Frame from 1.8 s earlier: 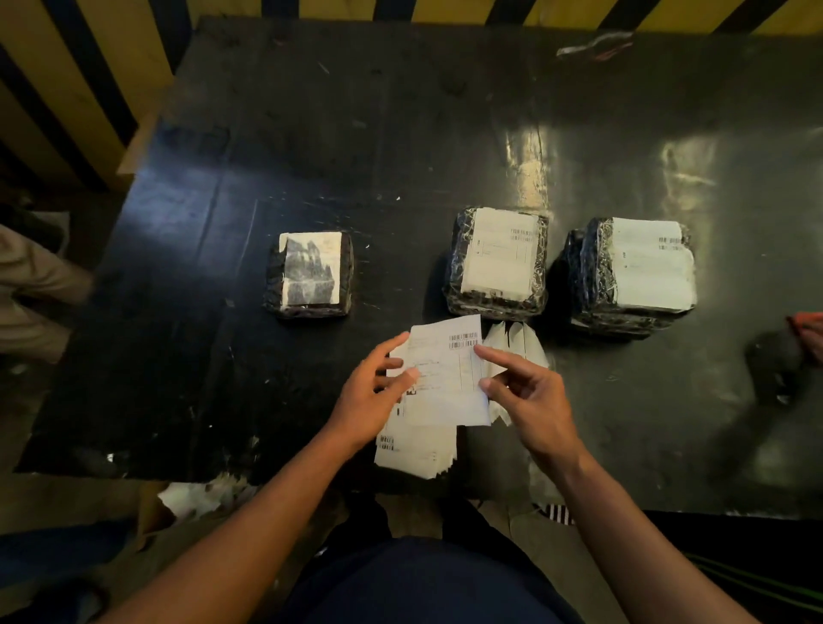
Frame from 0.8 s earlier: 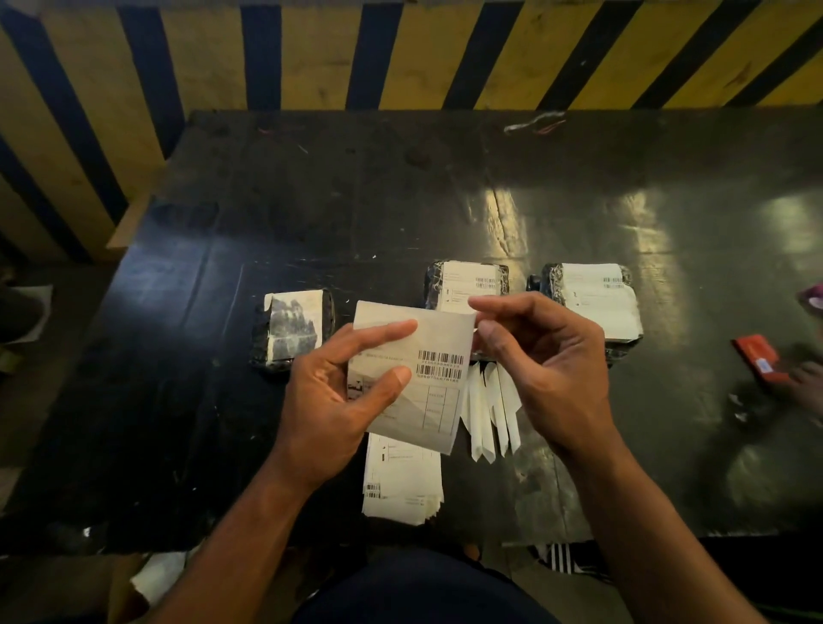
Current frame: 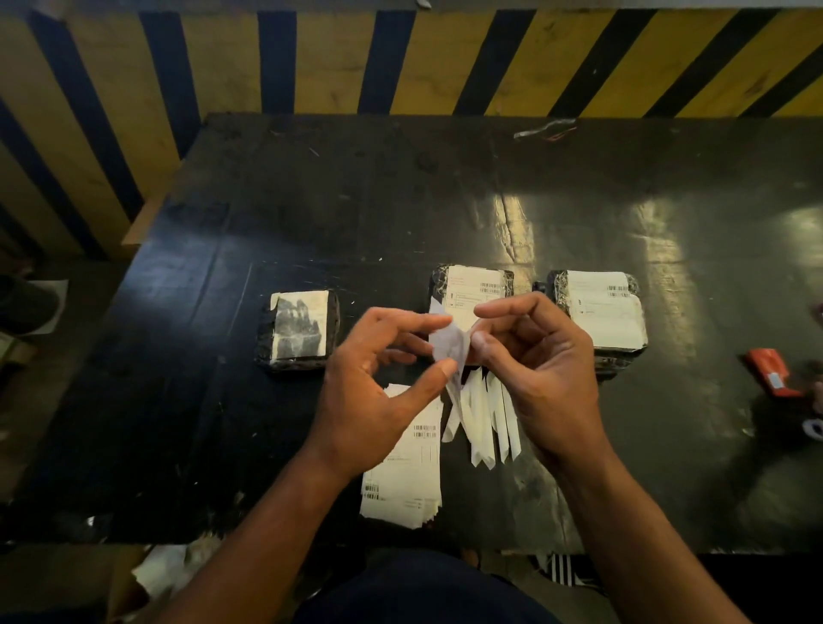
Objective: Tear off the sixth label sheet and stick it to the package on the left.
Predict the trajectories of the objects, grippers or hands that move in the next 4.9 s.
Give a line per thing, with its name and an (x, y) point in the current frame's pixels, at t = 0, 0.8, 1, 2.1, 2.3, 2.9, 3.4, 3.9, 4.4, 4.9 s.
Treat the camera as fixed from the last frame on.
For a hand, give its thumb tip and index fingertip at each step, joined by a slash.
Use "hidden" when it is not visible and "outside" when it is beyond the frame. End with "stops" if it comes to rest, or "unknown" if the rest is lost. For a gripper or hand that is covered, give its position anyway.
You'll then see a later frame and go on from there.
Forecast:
white printed shipping label: (449, 358) (486, 393) (482, 394) (437, 332) (431, 334) (366, 356) (402, 404) (416, 393) (403, 392) (385, 379)
white label backing paper: (453, 360) (490, 402) (486, 403) (460, 350) (467, 351) (529, 366) (486, 411) (495, 401) stops
left hand: (452, 362)/(445, 318) (451, 347)/(450, 317) (446, 348)/(445, 319) (431, 342)/(412, 306) (416, 341)/(400, 305) (329, 358)/(316, 325) (372, 399)/(361, 361) (392, 387)/(378, 345) (379, 363)/(362, 334) (357, 386)/(355, 361)
right hand: (474, 338)/(479, 318) (467, 338)/(469, 322) (466, 345)/(468, 332) (448, 343)/(456, 315) (469, 342)/(476, 312) (560, 359)/(568, 336) (492, 407)/(488, 391) (434, 393)/(432, 377) (408, 386)/(417, 361) (414, 367)/(420, 363)

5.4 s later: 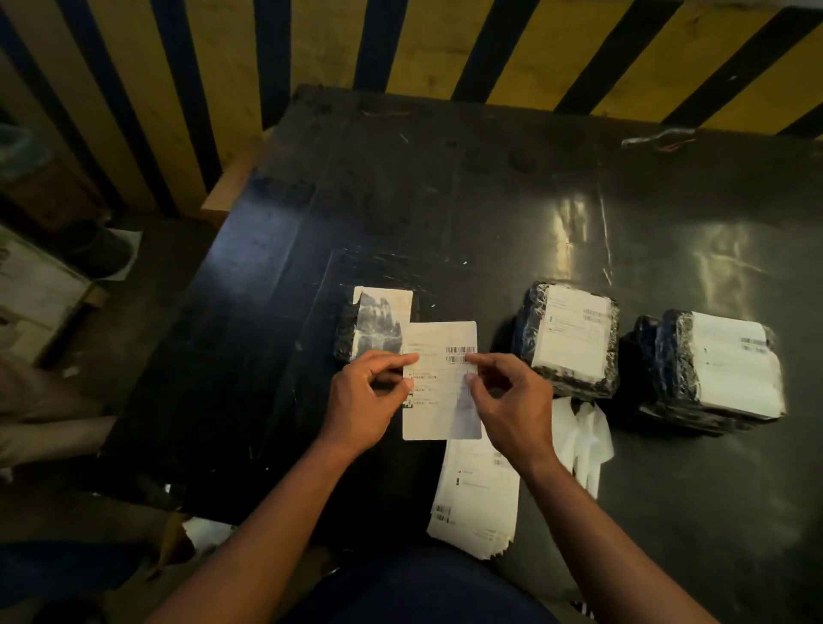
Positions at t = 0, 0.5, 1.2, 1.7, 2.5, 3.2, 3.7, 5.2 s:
white printed shipping label: (441, 381) (385, 328) stops
left hand: (409, 385)/(411, 356) (360, 332)/(366, 306) (359, 327)/(365, 306) (361, 331)/(364, 306) (364, 348)/(366, 311) (364, 350)/(367, 312) (364, 350)/(366, 312) (356, 368)/(360, 325)
right hand: (466, 378)/(470, 362) (407, 328)/(412, 314) (399, 321)/(406, 308) (398, 324)/(413, 307) (396, 312)/(410, 284) (410, 325)/(419, 308) (411, 354)/(409, 330) (398, 384)/(392, 334)

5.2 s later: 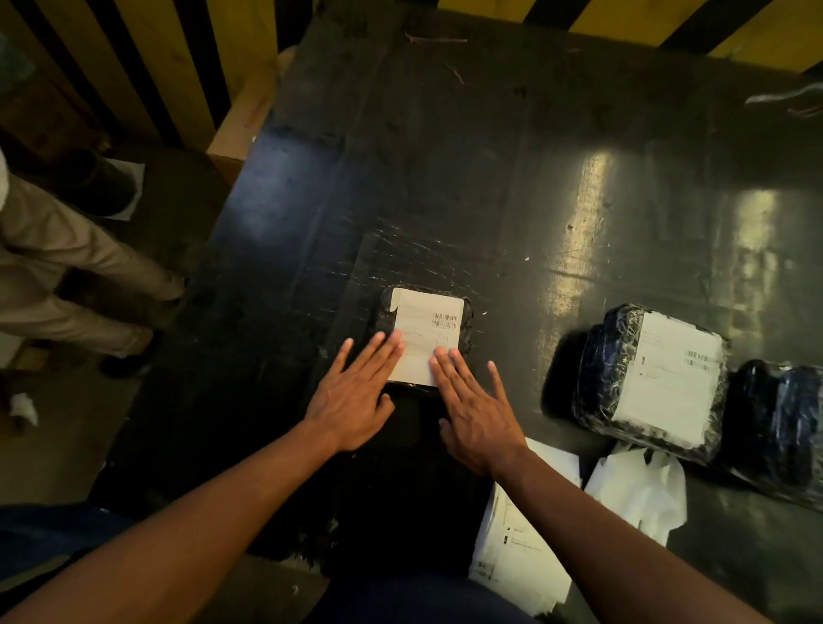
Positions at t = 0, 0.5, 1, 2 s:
left hand: (391, 392)/(398, 339) (414, 364)/(423, 318) (433, 341)/(427, 292) (426, 359)/(418, 301)
right hand: (441, 416)/(437, 356) (442, 415)/(435, 355) (444, 416)/(436, 356) (452, 355)/(465, 312)

